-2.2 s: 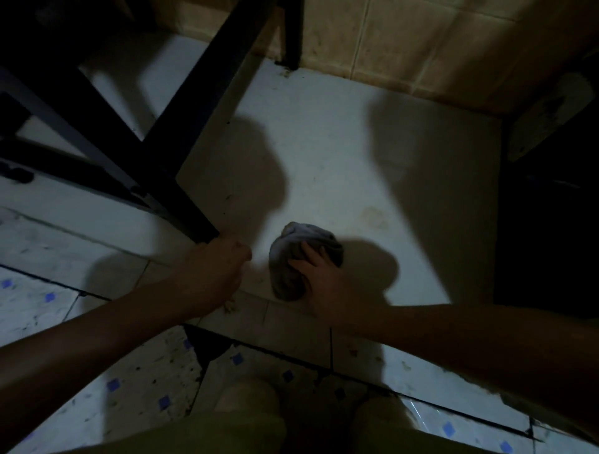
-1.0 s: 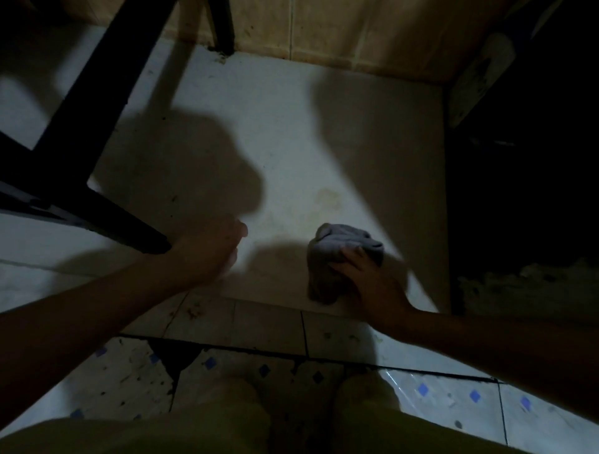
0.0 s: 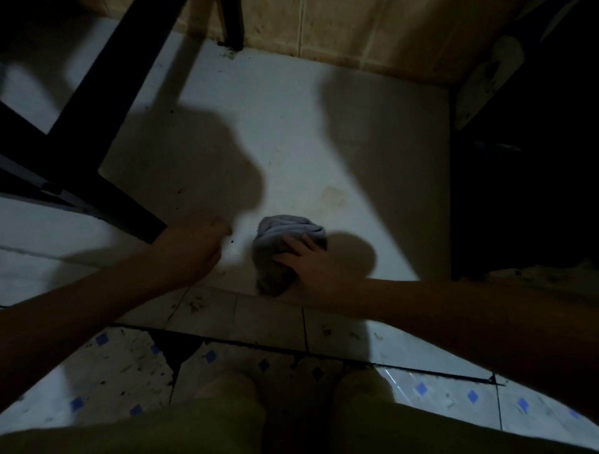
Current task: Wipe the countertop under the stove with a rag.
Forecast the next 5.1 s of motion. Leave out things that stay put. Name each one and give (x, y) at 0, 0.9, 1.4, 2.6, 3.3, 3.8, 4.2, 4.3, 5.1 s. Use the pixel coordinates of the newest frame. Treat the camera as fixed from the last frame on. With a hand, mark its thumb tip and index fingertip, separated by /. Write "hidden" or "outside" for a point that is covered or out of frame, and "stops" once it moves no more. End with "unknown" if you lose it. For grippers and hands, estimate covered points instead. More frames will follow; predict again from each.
gray rag: (285, 251) (375, 271) (307, 253) (320, 221) (275, 186) (279, 186) (273, 249) (269, 253) (172, 293)
left hand: (221, 241)/(227, 229) (253, 234)/(262, 221) (241, 239)/(251, 224) (218, 234)/(226, 223) (226, 212)/(234, 198) (225, 205)/(228, 199) (204, 226)/(207, 219) (192, 239)/(201, 232) outside
right hand: (285, 271)/(269, 251) (377, 298)/(362, 262) (310, 276)/(293, 250) (310, 236)/(305, 217) (267, 196)/(263, 181) (278, 203)/(267, 186) (270, 278)/(257, 252) (267, 285)/(252, 258) (172, 308)/(156, 290)

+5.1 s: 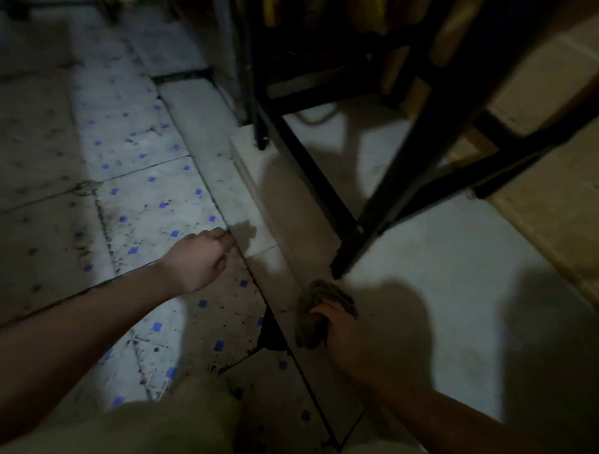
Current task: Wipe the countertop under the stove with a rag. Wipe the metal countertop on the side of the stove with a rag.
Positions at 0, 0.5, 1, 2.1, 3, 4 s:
gray rag: (321, 311) (169, 242) outside hidden hidden hidden
left hand: (225, 254)/(233, 244) (91, 230)/(107, 220) outside unknown
right hand: (315, 320)/(313, 299) (185, 237)/(166, 236) outside unknown

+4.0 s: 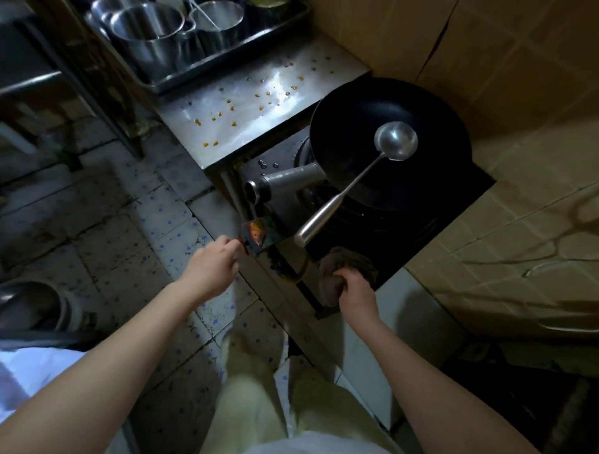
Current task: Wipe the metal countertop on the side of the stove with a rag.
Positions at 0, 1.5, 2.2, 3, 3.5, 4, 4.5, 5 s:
gray rag: (343, 271) (268, 189) (271, 159) (277, 163) (247, 158) (216, 133) (192, 102) (229, 121)
left hand: (237, 255)/(241, 248) (201, 143)/(211, 140) (194, 113)/(203, 112) (189, 109)/(198, 108) (176, 110)/(185, 109) (142, 102)/(151, 103) (123, 91)/(131, 92) (149, 85)/(157, 86)
right hand: (345, 286)/(330, 273) (268, 203)/(272, 188) (264, 168)/(264, 160) (267, 166)/(275, 155) (250, 171)/(247, 155) (209, 140)/(206, 127) (175, 109)/(176, 104) (227, 134)/(222, 121)

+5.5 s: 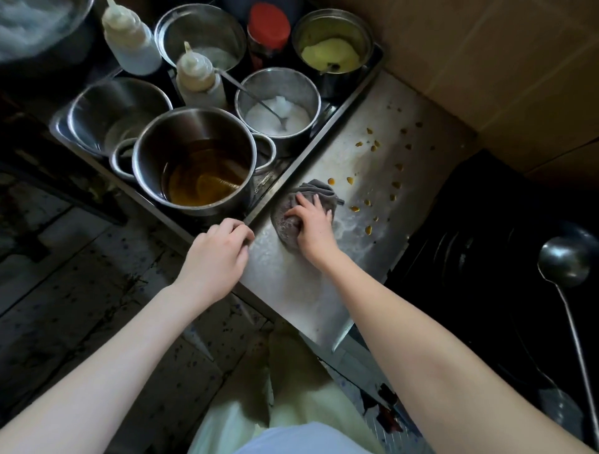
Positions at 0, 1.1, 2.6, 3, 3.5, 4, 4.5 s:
gray rag: (301, 211) (335, 185) (400, 174) (353, 136) (416, 148) (375, 108) (421, 127)
left hand: (245, 245)/(249, 235) (288, 205)/(292, 197) (296, 211)/(302, 202) (321, 193)/(324, 183) (338, 170)/(341, 158) (334, 167)/(336, 152) (326, 175)/(328, 165)
right hand: (300, 225)/(285, 216) (343, 202)/(326, 196) (409, 185)/(393, 173) (361, 149)/(344, 139) (429, 157)/(413, 151) (383, 115)/(371, 115) (432, 126)/(425, 125)

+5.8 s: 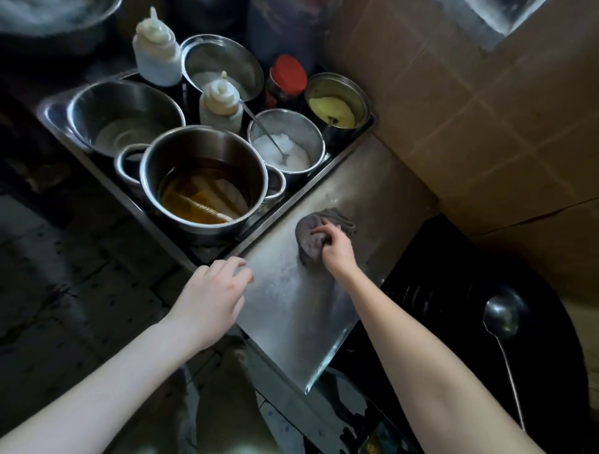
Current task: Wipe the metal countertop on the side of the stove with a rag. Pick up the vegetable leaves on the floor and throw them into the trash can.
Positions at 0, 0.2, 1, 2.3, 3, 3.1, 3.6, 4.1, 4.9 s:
gray rag: (320, 233) (331, 203) (261, 285) (307, 344) (307, 344) (307, 344) hidden hidden hidden
left hand: (240, 294)/(248, 283) (228, 295)/(235, 283) (202, 297)/(209, 285) (273, 356)/(286, 348) outside outside outside outside outside
right hand: (327, 246)/(312, 235) (336, 213)/(326, 200) (257, 311)/(245, 295) (331, 396)/(325, 359) outside outside outside outside outside

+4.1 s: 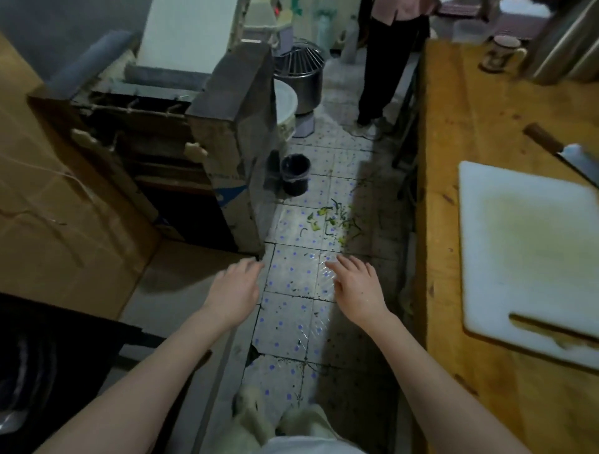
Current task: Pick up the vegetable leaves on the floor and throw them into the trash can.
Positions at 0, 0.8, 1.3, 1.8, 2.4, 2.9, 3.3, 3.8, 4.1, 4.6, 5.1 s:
left hand: (256, 281)/(263, 257) (270, 183)/(278, 172) (299, 156)/(306, 149) (315, 158)/(318, 154) (302, 205)/(305, 201) (304, 215)/(306, 212) (312, 216)/(313, 213) (305, 217)/(309, 217) (299, 230)/(303, 228) (298, 228)/(304, 226) (298, 220)/(302, 219)
right hand: (338, 277)/(326, 256) (332, 197)/(328, 184) (356, 164)/(350, 156) (350, 163)/(347, 158) (337, 205)/(334, 200) (333, 217)/(331, 213) (337, 222)/(334, 218) (325, 224)/(323, 221) (323, 225)/(320, 222) (320, 226)/(317, 221) (313, 228)/(309, 224)

